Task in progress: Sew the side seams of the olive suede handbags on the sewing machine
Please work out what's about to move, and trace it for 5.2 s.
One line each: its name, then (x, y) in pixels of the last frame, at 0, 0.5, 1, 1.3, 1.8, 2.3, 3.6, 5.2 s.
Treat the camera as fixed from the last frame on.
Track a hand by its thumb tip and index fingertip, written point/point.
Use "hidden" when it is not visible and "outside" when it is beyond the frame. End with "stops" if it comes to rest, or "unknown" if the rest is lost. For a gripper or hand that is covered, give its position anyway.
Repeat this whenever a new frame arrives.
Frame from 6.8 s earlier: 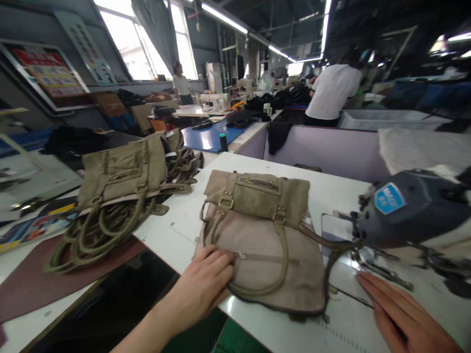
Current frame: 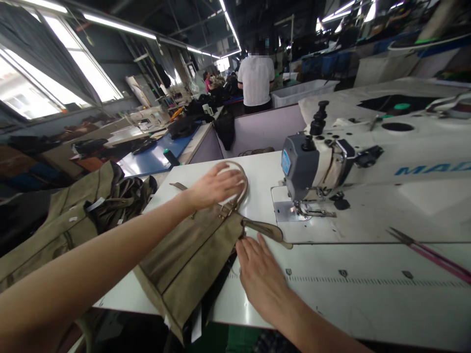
olive suede handbag: (188, 263) (210, 299) (202, 318) (198, 311) (201, 311) (212, 314) (201, 304) (202, 306)
left hand: (231, 193)/(241, 194) (251, 229)/(260, 218) (227, 242)/(250, 212) (231, 240)/(251, 226) (247, 245)/(252, 221) (238, 245)/(246, 209) (258, 245)/(257, 227) (260, 242)/(251, 232)
right hand: (244, 263)/(233, 243) (272, 267)/(260, 252) (263, 283)/(250, 273) (250, 275)/(248, 277) (253, 295)/(252, 278) (274, 276)/(277, 271) (274, 321)/(257, 307) (270, 340)/(256, 329)

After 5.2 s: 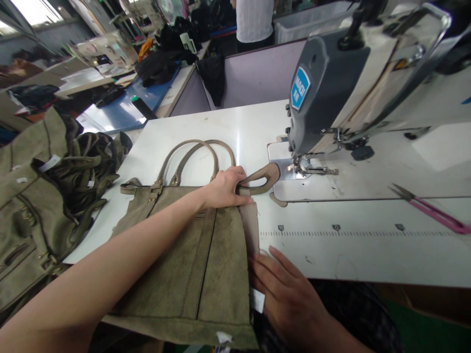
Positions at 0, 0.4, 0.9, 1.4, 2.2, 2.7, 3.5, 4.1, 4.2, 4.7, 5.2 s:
olive suede handbag: (188, 263) (192, 259) (228, 201) (243, 210) (242, 203) (241, 195) (224, 233) (225, 228) (226, 228) (222, 226) (219, 226)
left hand: (252, 201)/(242, 191) (249, 193)/(242, 187) (279, 158)/(274, 150) (289, 164)/(286, 159) (285, 157)/(288, 150) (283, 175)/(295, 180) (288, 269)/(295, 237) (280, 238)/(277, 241) (280, 240)/(279, 244) (266, 253)/(287, 243) (275, 246)/(291, 208)
right hand: (258, 288)/(244, 278) (266, 270)/(253, 269) (288, 212)/(289, 224) (323, 218)/(300, 218) (315, 213)/(294, 204) (321, 227)/(298, 233) (328, 241)/(307, 225) (312, 238)/(299, 222) (308, 240)/(302, 237) (322, 248)/(309, 220) (321, 246)/(297, 241)

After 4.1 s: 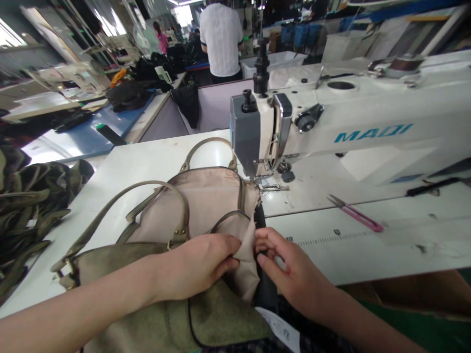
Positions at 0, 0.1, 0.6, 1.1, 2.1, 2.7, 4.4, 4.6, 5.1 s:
olive suede handbag: (177, 260) (177, 260) (176, 257) (173, 257) (175, 259) (179, 240) (192, 228) (187, 224) (190, 225)
left hand: (234, 261)/(233, 264) (234, 263)/(235, 267) (223, 278)/(243, 264) (234, 269)/(249, 227) (244, 247)/(261, 227) (249, 227)/(260, 216) (245, 250)/(241, 268) (251, 264)/(245, 288) (244, 270)/(240, 283)
right hand: (258, 257)/(248, 242) (253, 260)/(250, 257) (271, 265)/(260, 238) (268, 263)/(251, 261) (274, 275)/(254, 266) (273, 260)/(257, 250) (264, 230)/(255, 221) (256, 229)/(254, 237) (257, 228)/(262, 219)

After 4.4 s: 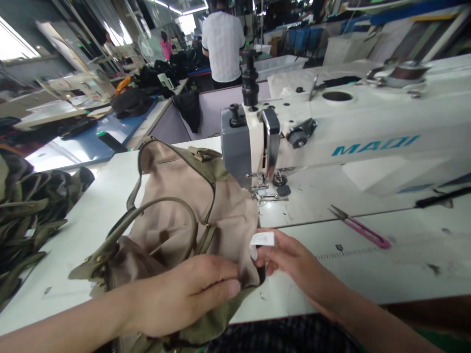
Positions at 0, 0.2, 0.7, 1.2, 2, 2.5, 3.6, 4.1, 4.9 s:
olive suede handbag: (184, 245) (178, 241) (183, 241) (187, 244) (189, 241) (192, 234) (174, 254) (178, 248) (185, 251)
left hand: (238, 274)/(234, 291) (244, 289)/(238, 315) (238, 293)/(234, 307) (227, 246)/(252, 219) (222, 250)/(251, 222) (227, 241)/(251, 214) (203, 238)/(216, 228) (236, 233)/(245, 223) (232, 230)/(263, 214)
right hand: (260, 248)/(251, 236) (251, 248)/(250, 255) (254, 244)/(260, 233) (263, 251)/(248, 244) (259, 246)/(247, 244) (262, 240)/(251, 238) (262, 247)/(252, 250) (259, 258)/(250, 263) (257, 265)/(249, 270)

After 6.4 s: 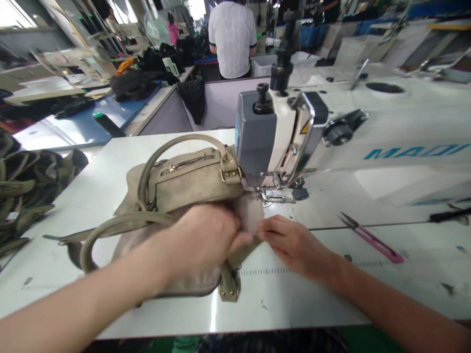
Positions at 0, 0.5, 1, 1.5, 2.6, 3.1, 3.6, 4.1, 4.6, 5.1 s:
olive suede handbag: (188, 216) (190, 227) (187, 226) (189, 223) (194, 175) (184, 185) (119, 303) (107, 305) (74, 323) (132, 295)
left hand: (258, 264)/(237, 258) (234, 300)/(260, 262) (224, 274)/(237, 254) (236, 274)/(259, 251) (241, 202)/(255, 196) (164, 254)/(159, 254) (181, 184)/(181, 184) (191, 226)/(182, 218) (149, 197)/(128, 202) (187, 208)/(211, 182)
right hand: (270, 238)/(252, 240) (268, 274)/(256, 266) (272, 270)/(261, 273) (279, 267)/(260, 260) (271, 232)/(257, 214) (254, 240)/(234, 215) (230, 252)/(213, 236) (214, 305)/(197, 262) (174, 342)/(160, 275) (207, 348)/outside

